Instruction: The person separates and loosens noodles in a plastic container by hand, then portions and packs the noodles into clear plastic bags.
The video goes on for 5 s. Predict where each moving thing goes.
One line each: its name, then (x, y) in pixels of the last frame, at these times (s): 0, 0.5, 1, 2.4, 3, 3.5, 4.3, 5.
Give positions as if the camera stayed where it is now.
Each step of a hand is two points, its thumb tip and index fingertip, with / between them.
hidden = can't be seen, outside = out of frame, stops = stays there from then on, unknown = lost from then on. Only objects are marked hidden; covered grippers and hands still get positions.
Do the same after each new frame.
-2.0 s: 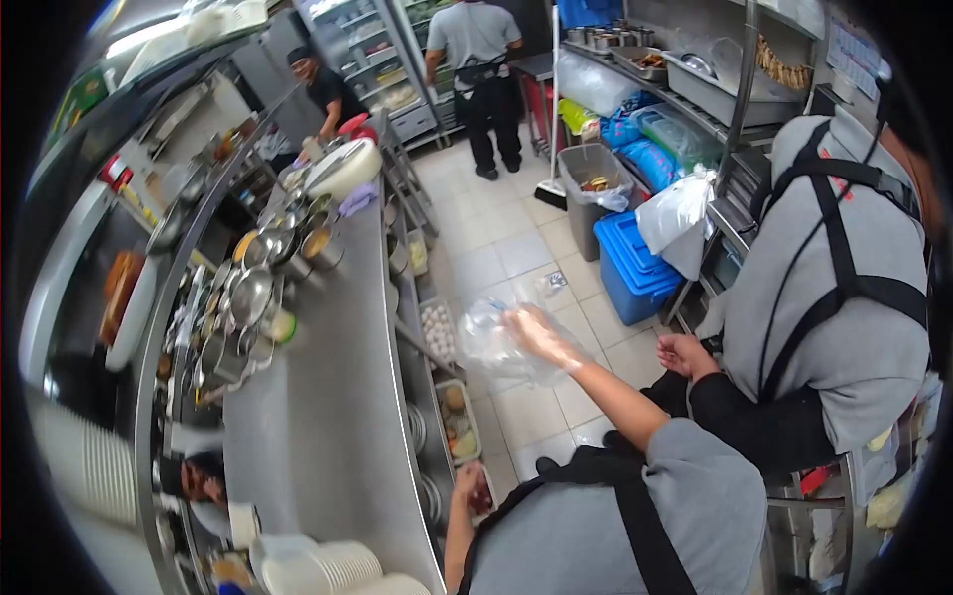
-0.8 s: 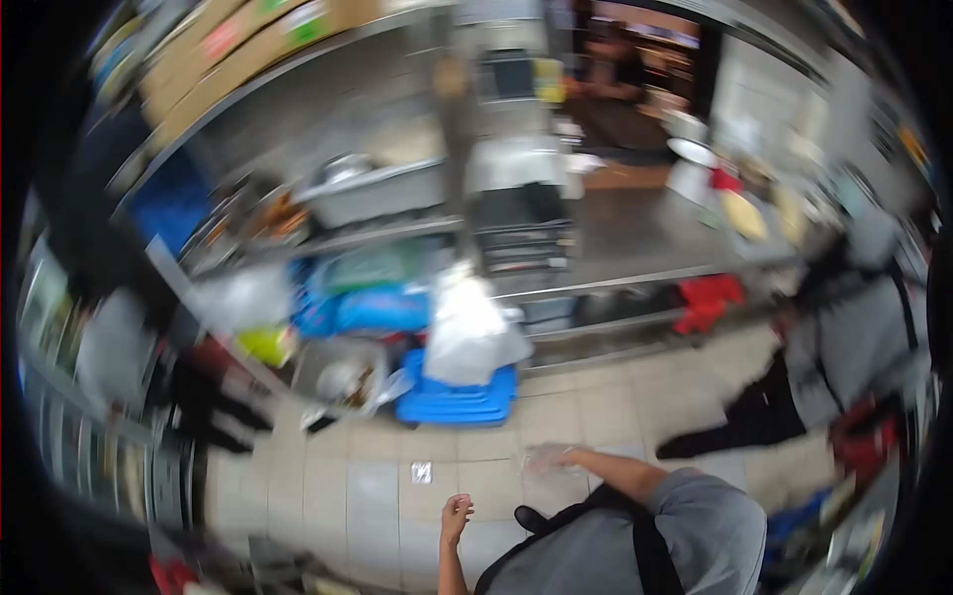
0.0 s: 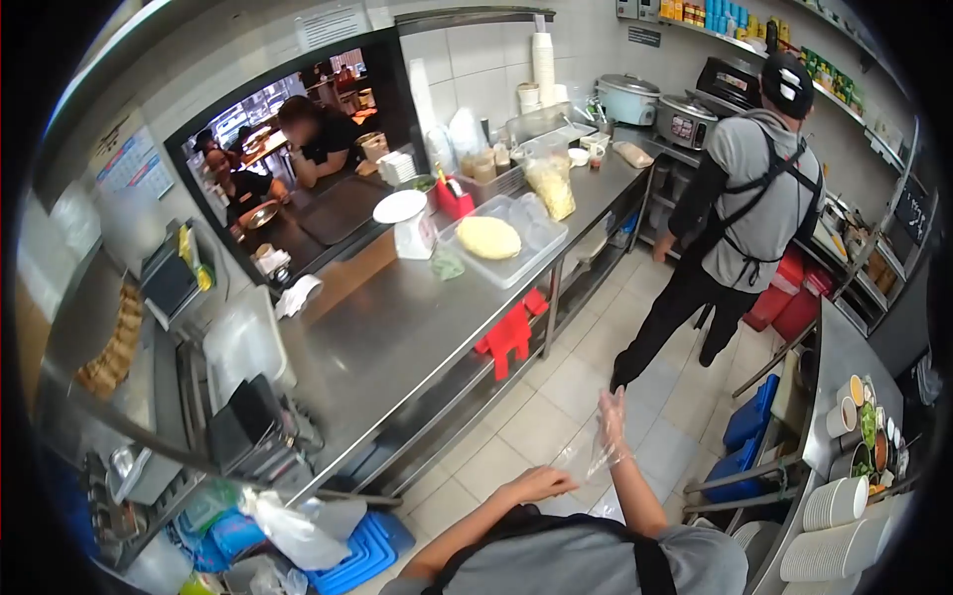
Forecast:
left hand: (573, 486)/(560, 488) (492, 334)/(496, 318) (528, 188)/(513, 175) (497, 211)/(474, 207) (518, 244)/(493, 233) (499, 230)/(486, 229) (510, 235)/(504, 237) (511, 226)/(496, 224)
right hand: (602, 394)/(620, 387) (553, 236)/(564, 215) (510, 222)/(508, 213) (501, 218)/(486, 208) (511, 149)/(497, 123) (521, 52)/(518, 53) (518, 205)/(504, 212) (514, 215)/(491, 206)

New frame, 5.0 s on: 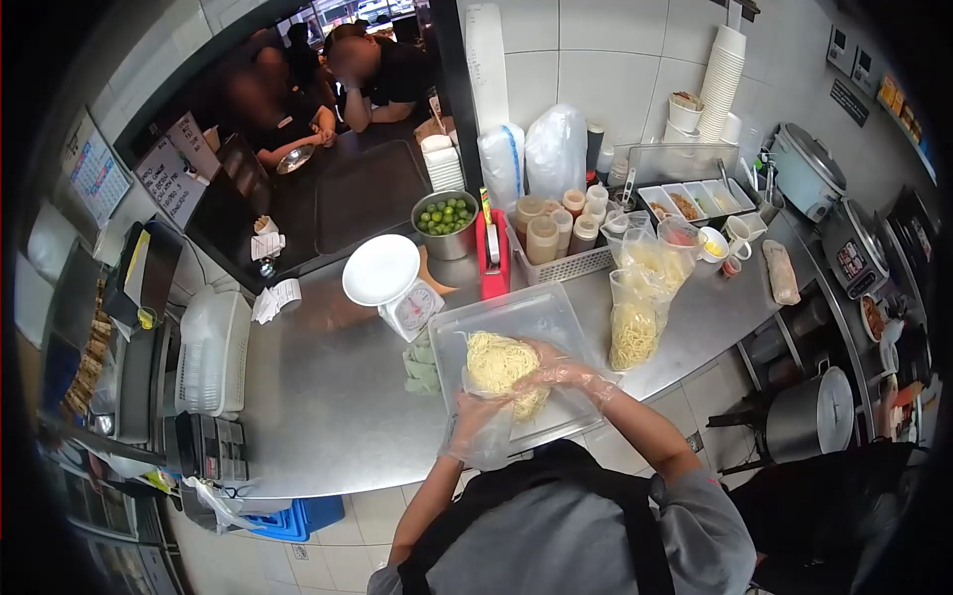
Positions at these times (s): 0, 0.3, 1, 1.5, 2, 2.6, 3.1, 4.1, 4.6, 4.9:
left hand: (511, 398)/(497, 371) (496, 395)/(477, 362) (502, 380)/(483, 350) (501, 396)/(502, 380) (501, 378)/(493, 351) (510, 393)/(510, 374) (503, 389)/(496, 366) (502, 382)/(489, 358) (519, 384)/(505, 339) (517, 369)/(507, 346)
right hand: (517, 392)/(504, 339) (515, 394)/(501, 341) (512, 389)/(506, 333) (511, 378)/(503, 356) (498, 379)/(493, 347) (525, 385)/(511, 358) (521, 361)/(521, 338) (507, 386)/(500, 338) (526, 394)/(515, 344) (530, 386)/(531, 348)

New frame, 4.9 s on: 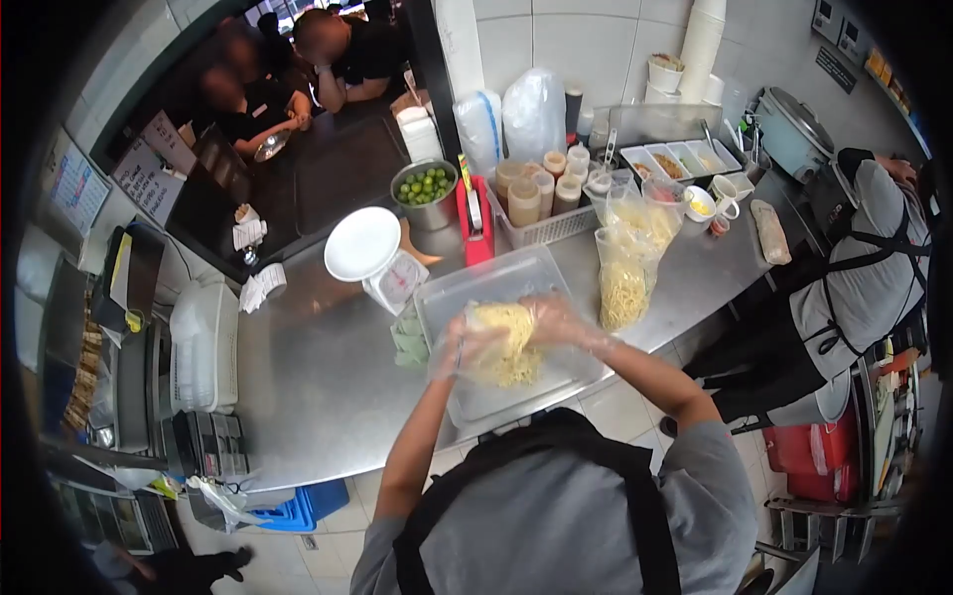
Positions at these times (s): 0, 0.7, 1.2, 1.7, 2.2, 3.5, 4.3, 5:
clump of yellow noodles: (503, 342) (494, 344) (489, 335) (498, 341) (513, 333) (506, 330) (498, 325) (499, 318)
left hand: (505, 333)/(494, 311) (464, 338)/(461, 317) (462, 324)/(452, 312) (498, 358)/(484, 329) (493, 345)/(490, 336) (476, 354)/(481, 339) (489, 344)/(478, 326) (494, 340)/(478, 317)
right hand: (520, 350)/(519, 312) (496, 345)/(498, 299) (495, 324)/(490, 284) (507, 352)/(499, 296) (506, 349)/(488, 313) (492, 334)/(474, 321) (501, 342)/(481, 311) (502, 323)/(482, 300)

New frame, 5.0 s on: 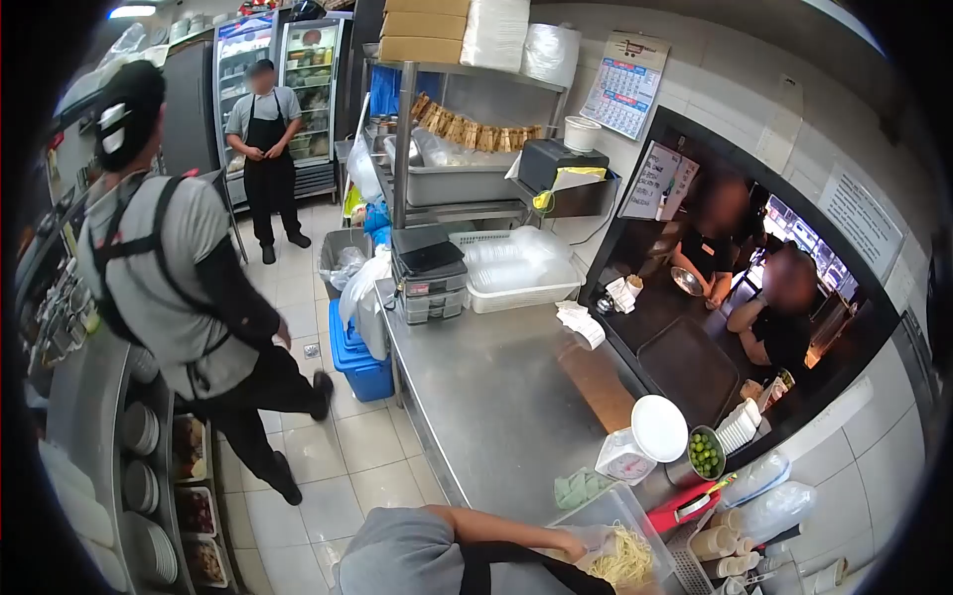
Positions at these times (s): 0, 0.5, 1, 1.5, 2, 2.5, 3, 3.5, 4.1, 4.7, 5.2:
clump of yellow noodles: (621, 559) (610, 562) (615, 549) (625, 556) (609, 540) (608, 543) (603, 546) (600, 556) (598, 561) (587, 555) (598, 548)
left hand: (599, 559)/(614, 541) (611, 547)/(623, 534) (587, 561)/(605, 542) (601, 561)/(627, 531) (605, 559)/(622, 533) (600, 561)/(611, 539) (607, 550)/(623, 532) (596, 533)/(611, 515) (606, 536)/(609, 525) (589, 540)/(594, 528) (593, 558)/(613, 543)
right hand: (622, 565)/(637, 543) (621, 568)/(638, 547) (614, 568)/(632, 546) (625, 558)/(643, 536) (611, 552)/(628, 529) (612, 554)/(630, 531) (605, 556)/(624, 534) (625, 567)/(645, 543) (625, 564)/(641, 542) (605, 551)/(620, 526) (591, 560)/(612, 541)

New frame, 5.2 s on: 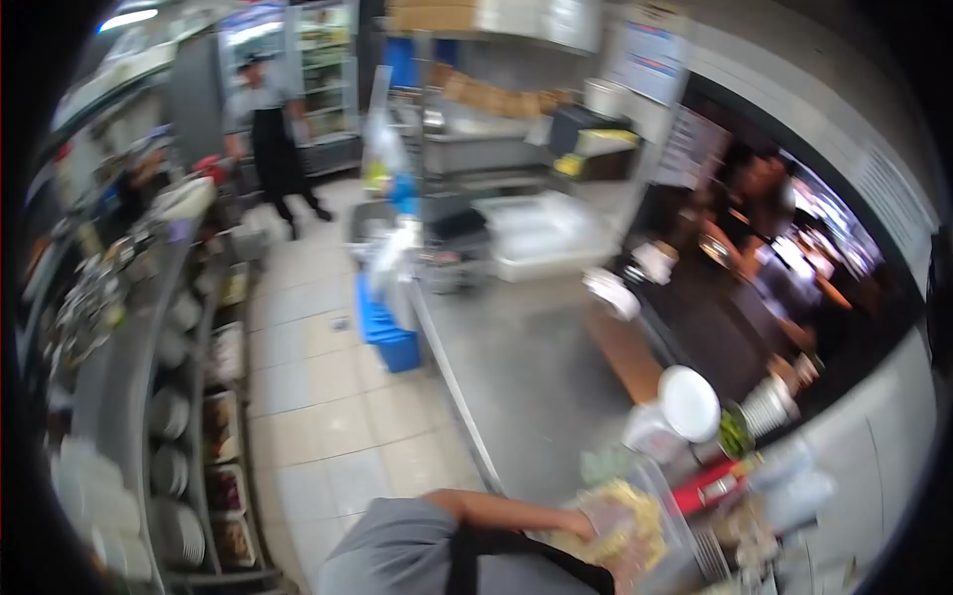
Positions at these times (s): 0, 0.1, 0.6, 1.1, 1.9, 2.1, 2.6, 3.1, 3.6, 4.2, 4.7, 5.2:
clump of yellow noodles: (621, 528) (611, 524) (614, 531) (621, 546) (622, 545) (622, 536) (630, 547) (618, 535) (619, 531) (620, 538) (632, 526) (630, 522)
left hand: (615, 538)/(636, 523) (624, 530)/(637, 517) (609, 535)/(631, 511) (622, 534)/(631, 513) (638, 527)/(646, 511) (606, 534)/(618, 521) (617, 534)/(633, 509) (622, 536)/(647, 511) (605, 532)/(633, 504) (611, 541)/(638, 510) (605, 520)/(624, 505) (627, 539)/(644, 511)
right hand: (613, 540)/(636, 521) (617, 538)/(639, 518) (634, 549)/(652, 522) (648, 554)/(673, 526) (670, 541)/(683, 521) (625, 556)/(640, 531) (663, 547)/(684, 520) (637, 530)/(666, 514) (640, 556)/(664, 538) (650, 567)/(677, 543) (629, 526)/(656, 504) (627, 525)/(652, 505)

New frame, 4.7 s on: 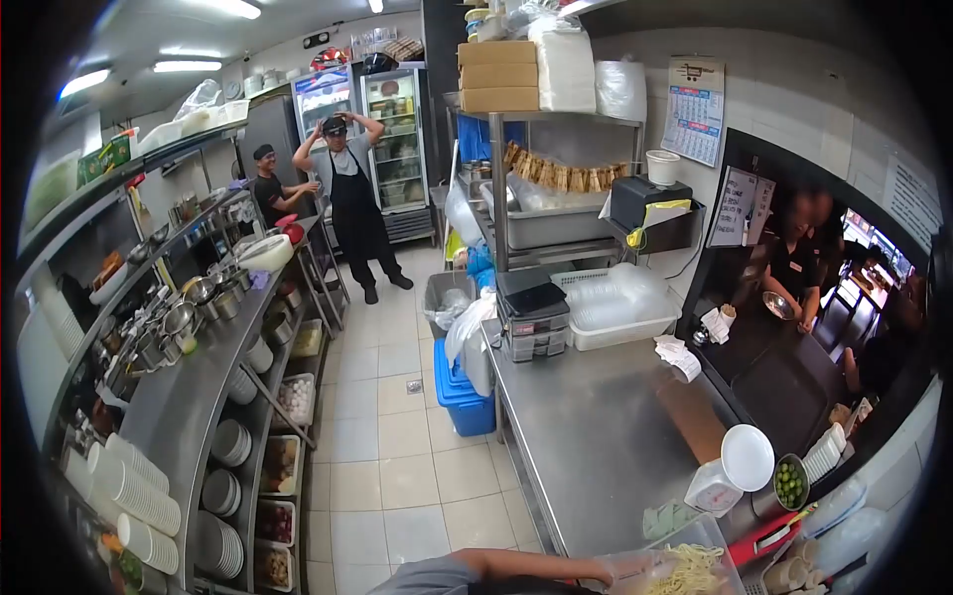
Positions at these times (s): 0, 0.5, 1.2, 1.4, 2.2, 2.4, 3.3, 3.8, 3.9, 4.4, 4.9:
clump of yellow noodles: (685, 571) (683, 568) (692, 594) (683, 594) (680, 589) (678, 586) (719, 591) outside (695, 594) (697, 590) (757, 585)
left hand: (661, 564)/(680, 552) (680, 584)/(699, 558) (684, 578)/(698, 568) (654, 588)/(658, 583) (654, 588)/(686, 565) (672, 588)/(692, 564) (688, 570)/(703, 548) (692, 571)/(704, 555) (683, 557)/(691, 545) (687, 563)/(709, 537) (653, 557)/(688, 518)
right hand: (682, 572)/(710, 550) (681, 571)/(706, 552) outside/(706, 578) (672, 590)/(693, 571) outside/(706, 591) (682, 593)/(710, 579) (763, 591)/(768, 579) (736, 590)/(743, 591) (748, 594)/(754, 594) (669, 587)/(685, 580) outside/(795, 567)

